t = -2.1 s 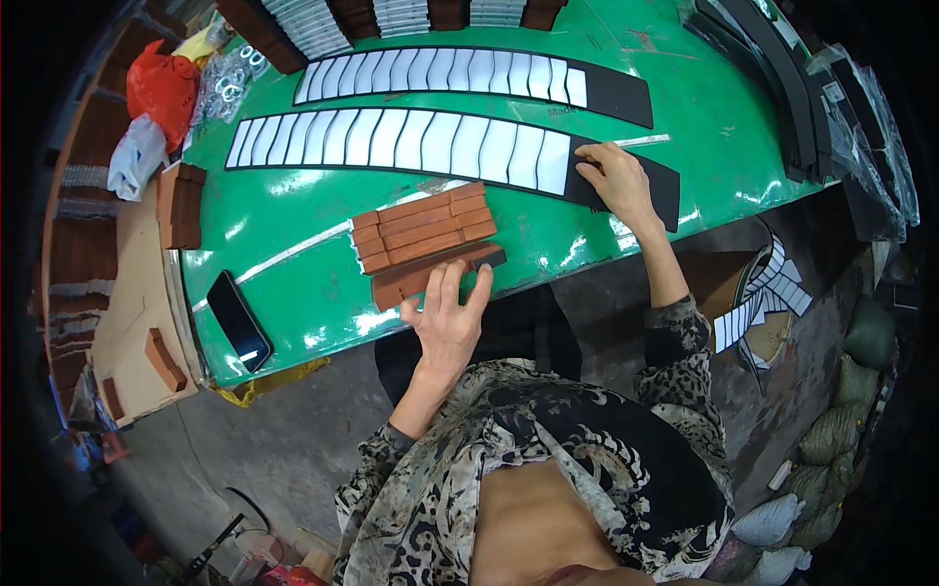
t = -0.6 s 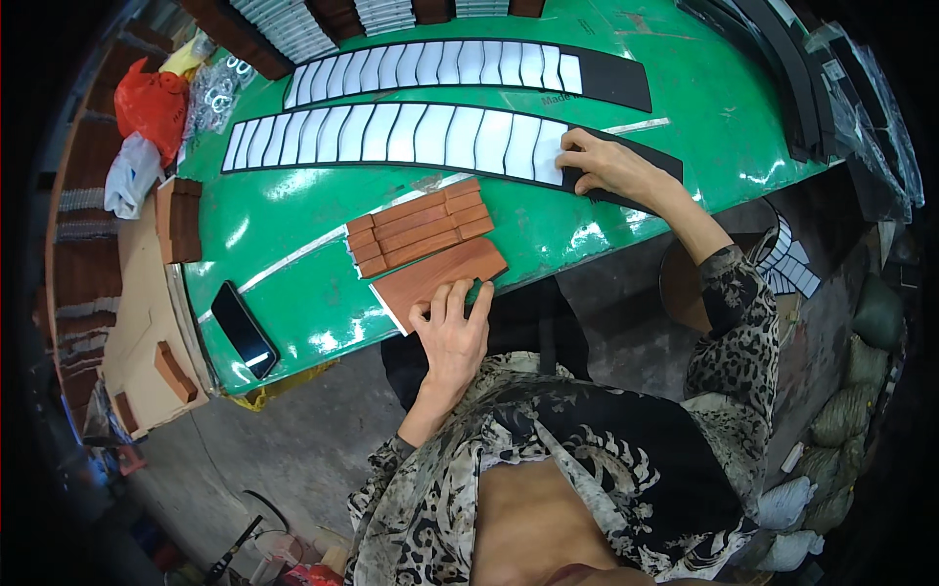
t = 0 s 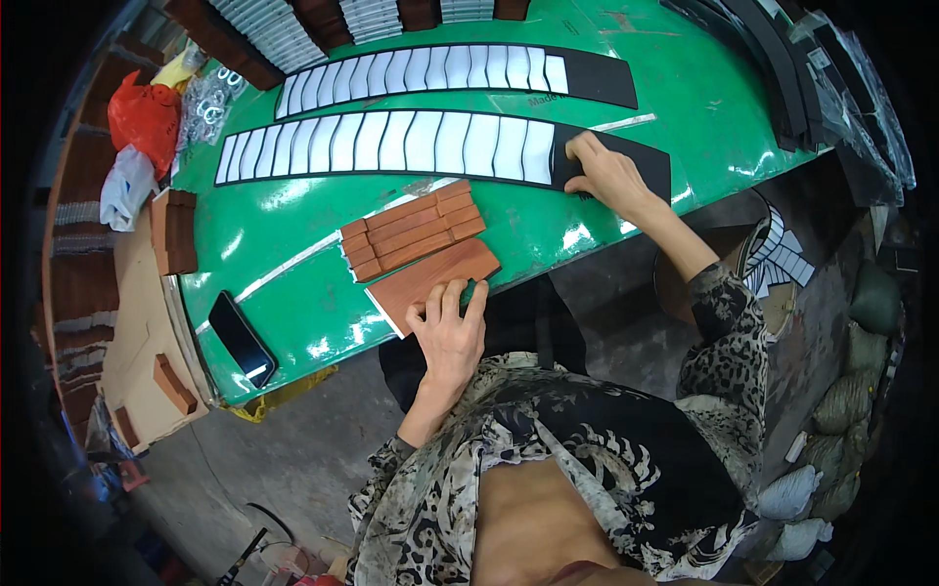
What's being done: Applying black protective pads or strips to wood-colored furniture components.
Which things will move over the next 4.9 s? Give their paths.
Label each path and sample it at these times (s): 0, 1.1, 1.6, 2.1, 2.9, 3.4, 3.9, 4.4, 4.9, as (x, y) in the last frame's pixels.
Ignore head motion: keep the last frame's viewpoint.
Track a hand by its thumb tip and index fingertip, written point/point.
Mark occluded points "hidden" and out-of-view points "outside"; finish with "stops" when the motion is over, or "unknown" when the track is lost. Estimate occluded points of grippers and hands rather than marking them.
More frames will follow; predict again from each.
small black protective pad: (572, 148) (577, 161) (591, 163) (478, 236) stops
left hand: (476, 313)/(483, 285) (474, 313)/(483, 285) (456, 286)/(455, 257) (455, 272)/(455, 240) (457, 275)/(459, 243) unknown
right hand: (568, 187)/(569, 155) (574, 180)/(576, 164) (587, 167)/(586, 163) (496, 244)/(490, 223) (498, 243)/(487, 225) (498, 241)/(487, 224) (497, 242)/(485, 224) (497, 238)/(485, 217) (497, 242)/(490, 218)

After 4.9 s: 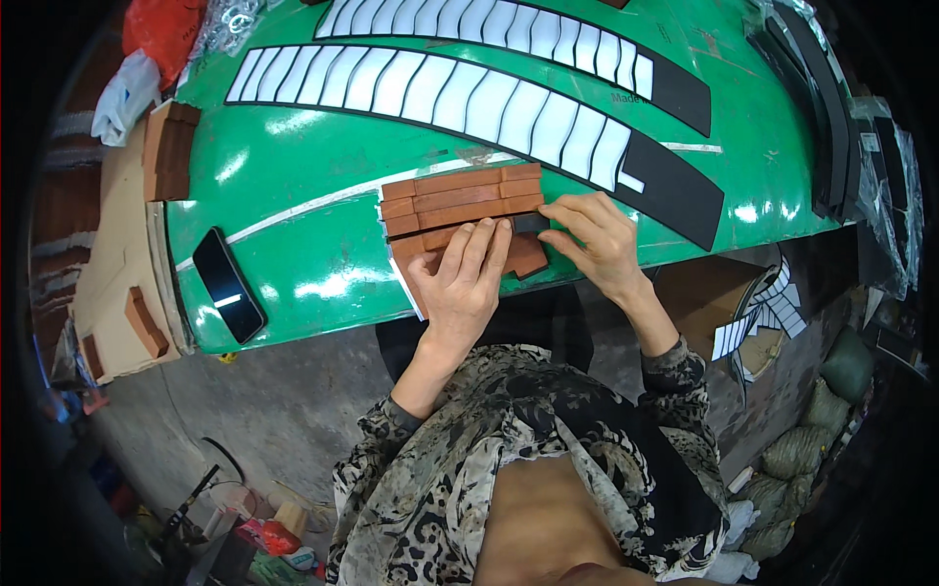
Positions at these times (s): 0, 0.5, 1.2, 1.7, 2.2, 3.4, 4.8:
wood-colored furniture component: (468, 234) (466, 243) (471, 255) (470, 255) (470, 255) (464, 235) (470, 249)
left hand: (489, 258)/(503, 225) (490, 265)/(504, 234) (494, 271)/(510, 245) (492, 271)/(508, 246) (499, 274)/(508, 245) (506, 258)/(523, 227) (497, 246)/(497, 218)
right hand: (546, 236)/(547, 210) (544, 241)/(541, 223) (551, 247)/(544, 226) (549, 245)/(542, 225) (551, 243)/(542, 225) (636, 190)/(641, 177) (639, 184)/(656, 187)

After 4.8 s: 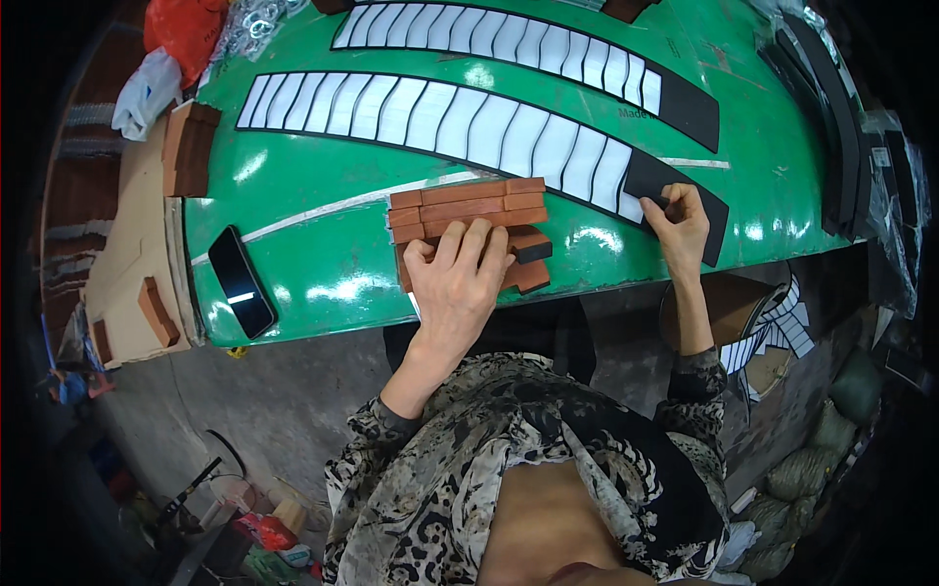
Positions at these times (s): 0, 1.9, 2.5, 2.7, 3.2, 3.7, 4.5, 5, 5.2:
small black protective pad: (660, 202) hidden (531, 222) (532, 223) (532, 222) (531, 222) (531, 223) (524, 214) (525, 216)

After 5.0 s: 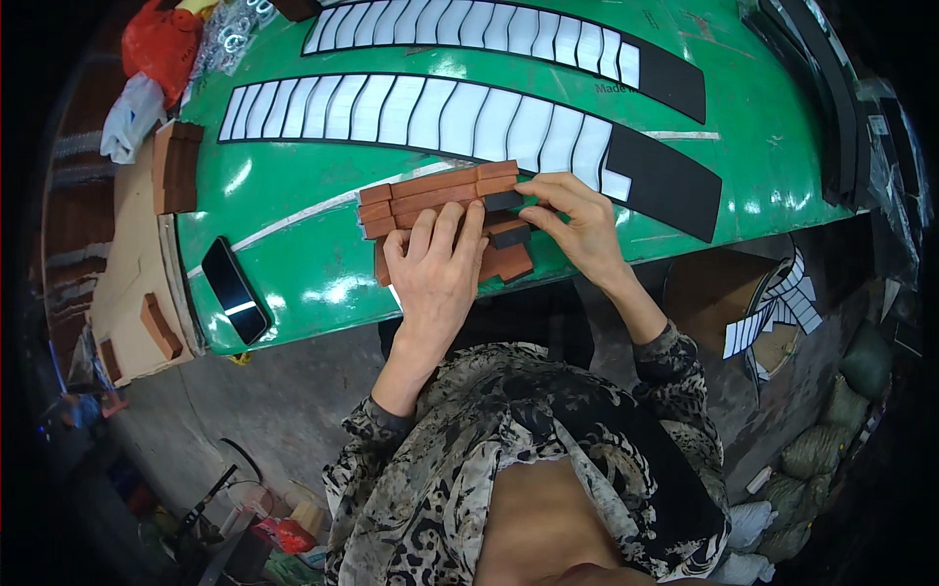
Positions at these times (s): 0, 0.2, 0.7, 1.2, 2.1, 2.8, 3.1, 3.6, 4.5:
small black protective pad: (502, 201) (502, 202) (506, 218) (504, 214) (520, 213) (510, 213) stops
left hand: (473, 243)/(478, 203) (473, 245)/(476, 209) (477, 261)/(479, 224) stops
right hand: (523, 216)/(521, 188) (517, 215)/(519, 190) (523, 226)/(518, 204) (516, 228)/(506, 204) (531, 224)/(522, 199) (525, 225)/(513, 203) unknown

